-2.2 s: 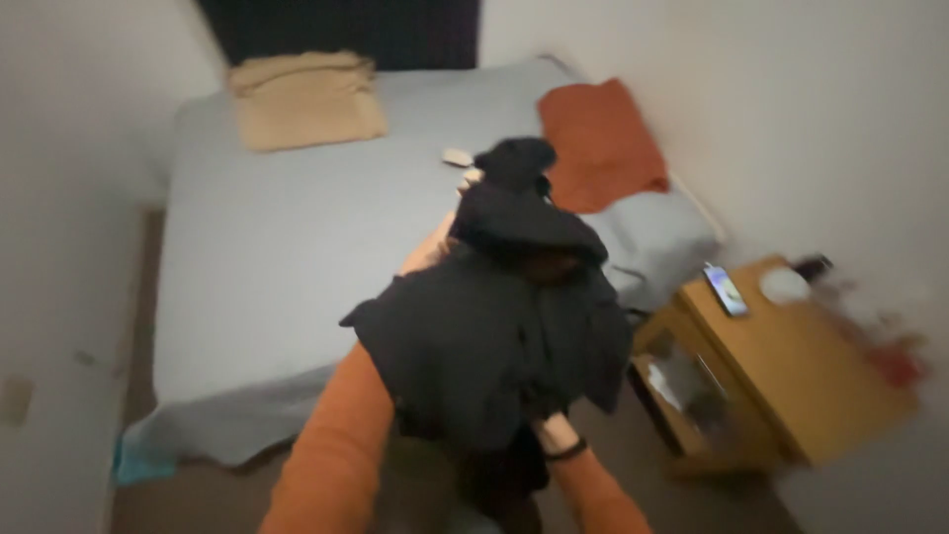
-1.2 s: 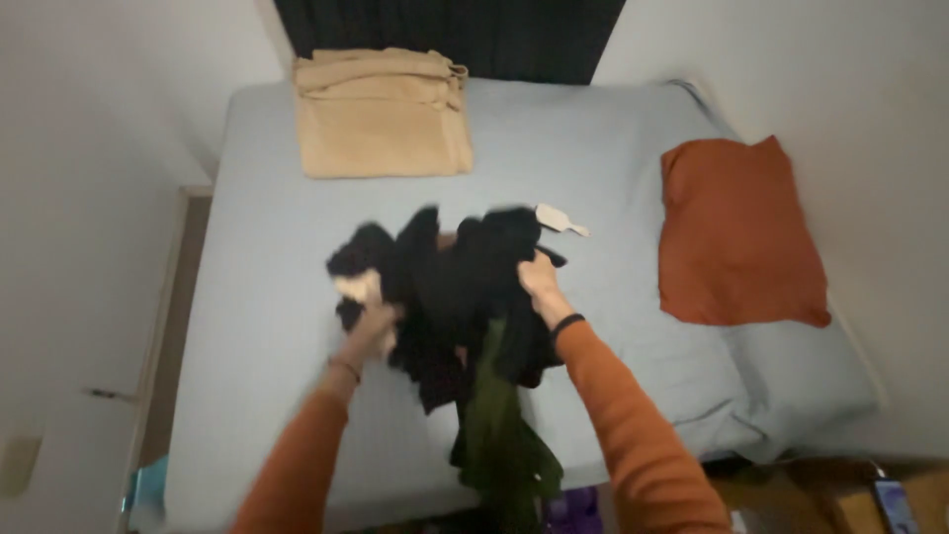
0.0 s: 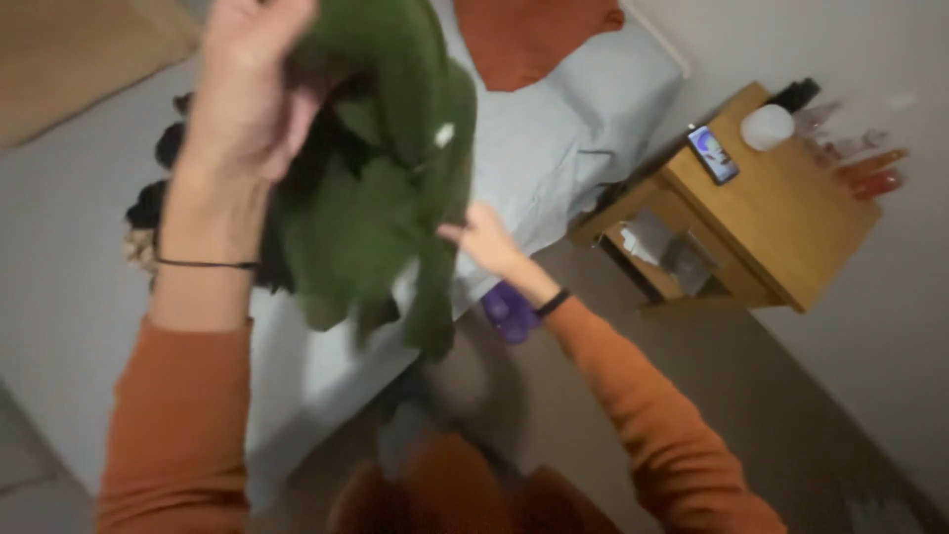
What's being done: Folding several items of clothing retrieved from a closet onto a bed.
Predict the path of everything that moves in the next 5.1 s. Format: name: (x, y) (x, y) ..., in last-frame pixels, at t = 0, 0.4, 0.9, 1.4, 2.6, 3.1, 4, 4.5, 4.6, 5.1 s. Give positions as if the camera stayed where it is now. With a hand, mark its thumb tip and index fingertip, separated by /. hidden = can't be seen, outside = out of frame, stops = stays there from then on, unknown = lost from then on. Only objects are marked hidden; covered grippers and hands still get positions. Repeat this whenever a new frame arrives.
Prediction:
olive green sweater: (378, 178) (480, 248) (435, 243) outside outside stops
black sheer leopard-pattern top: hidden hidden hidden hidden hidden (288, 201) (287, 166) (190, 33) (215, 40) (311, 74)
black long-sleeved top: hidden hidden hidden hidden (112, 70) (160, 179) stops
black garment with white tag: hidden hidden hidden hidden hidden (308, 145) (304, 52) stops
left hand: outside/(330, 6) (453, 253)/(445, 206) (393, 230)/(390, 233) (299, 282)/(303, 288) (175, 146)/(175, 143) (172, 235)/(198, 247) (245, 148)/(262, 147) outside outside outside
right hand: (440, 232)/(437, 216) (458, 211)/(454, 176) (460, 177)/(453, 159) outside (275, 104)/(269, 67) (322, 183)/(324, 181) outside (297, 46)/(311, 14) (256, 63)/(252, 4) (367, 8)/outside

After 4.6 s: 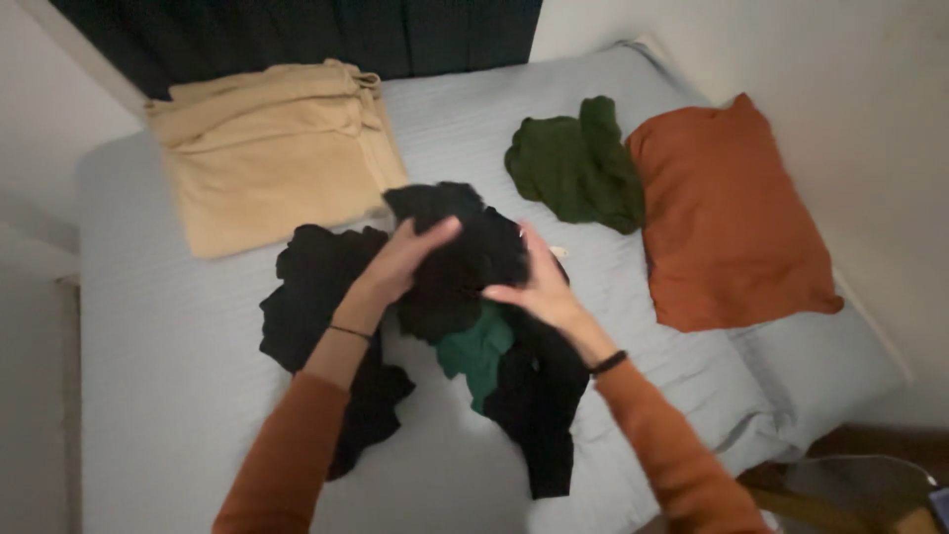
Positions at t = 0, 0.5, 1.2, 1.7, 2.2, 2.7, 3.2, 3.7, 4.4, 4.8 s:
black sheer leopard-pattern top: (463, 249) (539, 297) (468, 199) (290, 247) (276, 354) (209, 404) (226, 443) (270, 429) (309, 275) (293, 255)
left hand: (449, 225)/(458, 212) (350, 195)/(345, 175) (435, 145)/(455, 125) (263, 190)/outside unknown
right hand: (498, 288)/(521, 231) (618, 243)/(621, 233) (478, 260)/(493, 206) (356, 235)/(331, 124) (322, 169)/(297, 98) (342, 158)/(337, 103) (333, 247)/(303, 195) (179, 196)/(110, 186) outside outside

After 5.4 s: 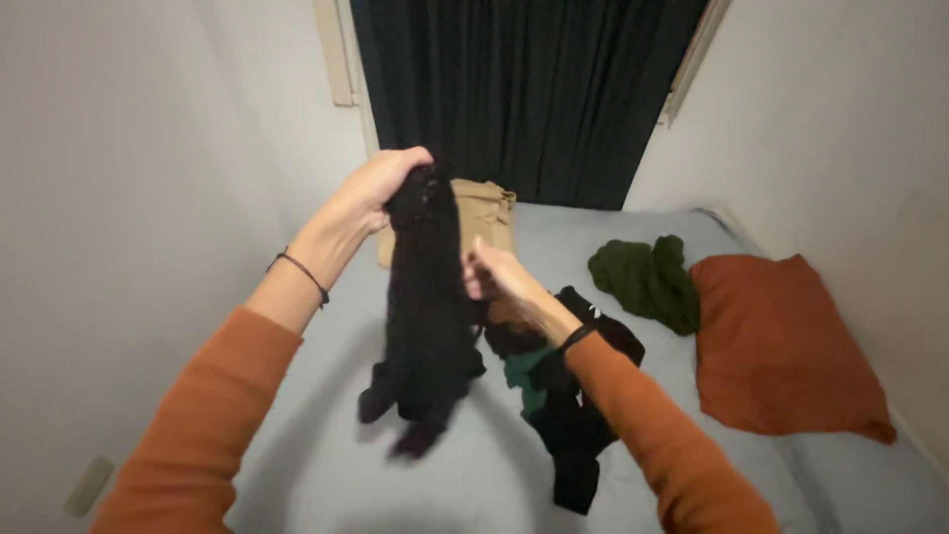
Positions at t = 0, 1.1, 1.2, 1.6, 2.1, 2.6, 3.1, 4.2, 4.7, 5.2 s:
black sheer leopard-pattern top: (430, 297) (488, 374) (495, 377) (501, 328) (509, 313) (519, 332) (498, 394) (499, 298) (465, 290) (462, 273)
left hand: (435, 161)/(435, 173) (460, 360)/(480, 364) (462, 372)/(489, 373) (450, 313)/(487, 308) (445, 306)/(461, 303) (432, 311)/(419, 318) (393, 320)/(391, 316) (498, 189)/(546, 219) (398, 188)/(420, 191) (477, 195)/(500, 194)
right hand: (470, 250)/(464, 267) (512, 299)/(485, 298) (517, 301)/(491, 298) (570, 330)/(561, 318) (594, 266)/(589, 282) (617, 318)/(601, 318) (616, 444)/(609, 430) (471, 259)/(462, 262) (540, 244)/(523, 219) (592, 202)/(608, 172)

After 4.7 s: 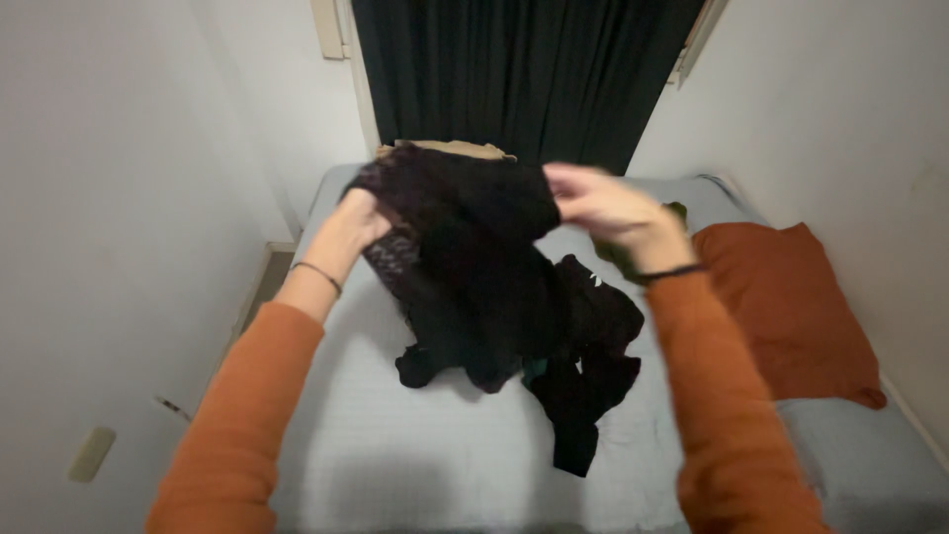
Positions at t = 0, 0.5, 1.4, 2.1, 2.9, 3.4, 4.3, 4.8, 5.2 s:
black sheer leopard-pattern top: (467, 260) (463, 243) (497, 307) (443, 355) (478, 325) (484, 333) (533, 306) (595, 322) (562, 338)
left hand: (397, 157)/(420, 160) (479, 162)/(502, 162) (436, 291)/(438, 302) (499, 256)/(510, 263) (446, 254)/(465, 252) (517, 266)/(532, 270) (498, 297)/(495, 261) (494, 351)/(483, 350) (436, 279)/(428, 250)
right hand: (543, 211)/(526, 187) (596, 168)/(612, 138) (582, 210)/(582, 206) (482, 284)/(474, 288) (528, 322)/(515, 293) (559, 265)/(574, 235) (599, 201)/(591, 193) (664, 206)/(654, 202) (720, 222)/(710, 221)

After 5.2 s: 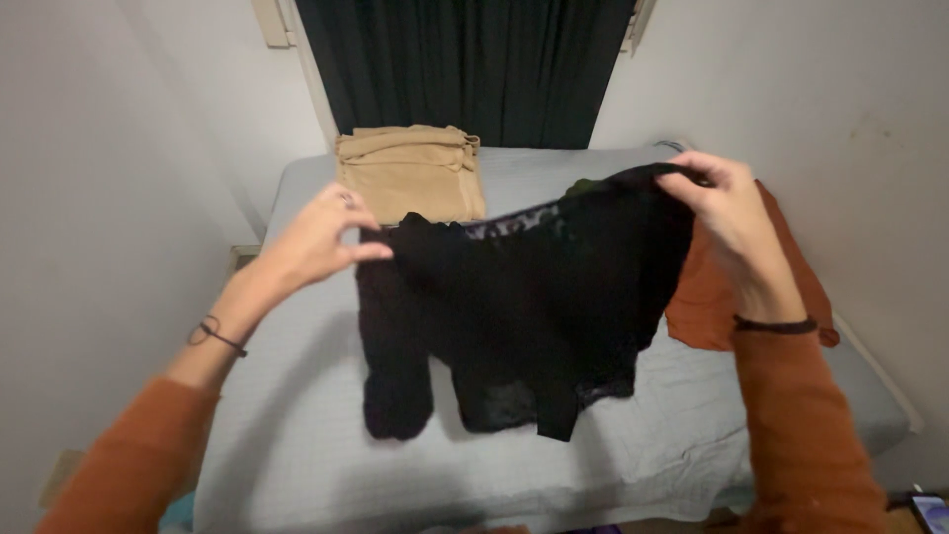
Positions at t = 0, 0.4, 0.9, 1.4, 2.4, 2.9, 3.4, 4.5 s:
black sheer leopard-pattern top: (519, 311) (498, 271) (488, 254) (467, 253) (476, 295) (465, 420) (382, 414) (388, 435)
left hand: (388, 267)/(377, 239) (339, 187)/(344, 162) (376, 189)/(353, 164) (392, 171)/(417, 170) (455, 303)/(484, 311) (436, 404)/(458, 387) (384, 393)/(396, 404) (377, 477)/(369, 480)
right hand: (660, 180)/(651, 180) (668, 187)/(665, 180) (664, 165)/(655, 158) (624, 151)/(606, 152) (506, 218)/(490, 211) (517, 328)/(503, 363) (421, 392)/(418, 394) (420, 434)/(423, 422)

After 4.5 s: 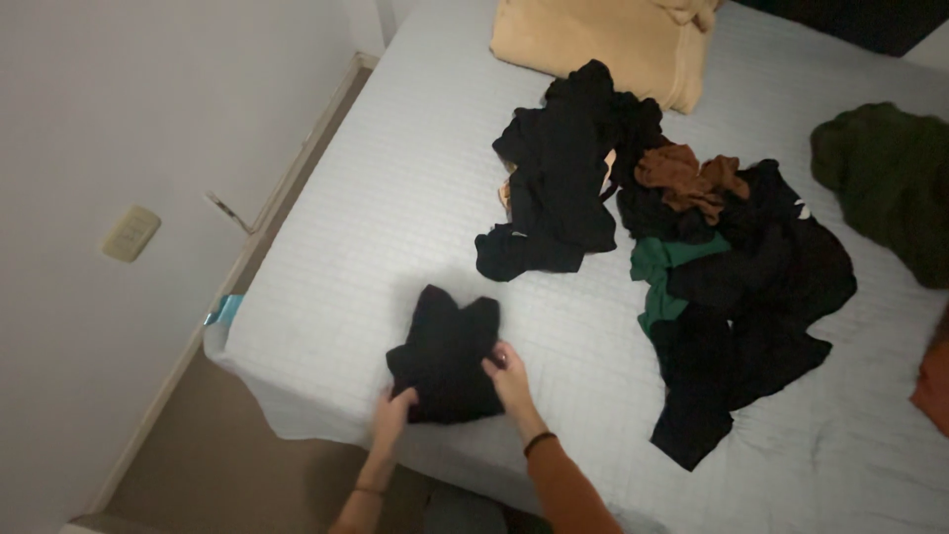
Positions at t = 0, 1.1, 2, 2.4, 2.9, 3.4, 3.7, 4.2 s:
black sheer leopard-pattern top: (448, 359) (413, 337) (394, 351) stops
black long-sleeved top: (560, 178) (560, 178) (618, 181) outside outside outside outside hidden
left hand: (415, 386)/(405, 378) (380, 341)/(359, 309) (473, 339)/(440, 290) (799, 120)/outside outside outside outside outside
right hand: (484, 359)/(492, 344) (445, 336)/(450, 316) (752, 154)/(751, 140) unknown

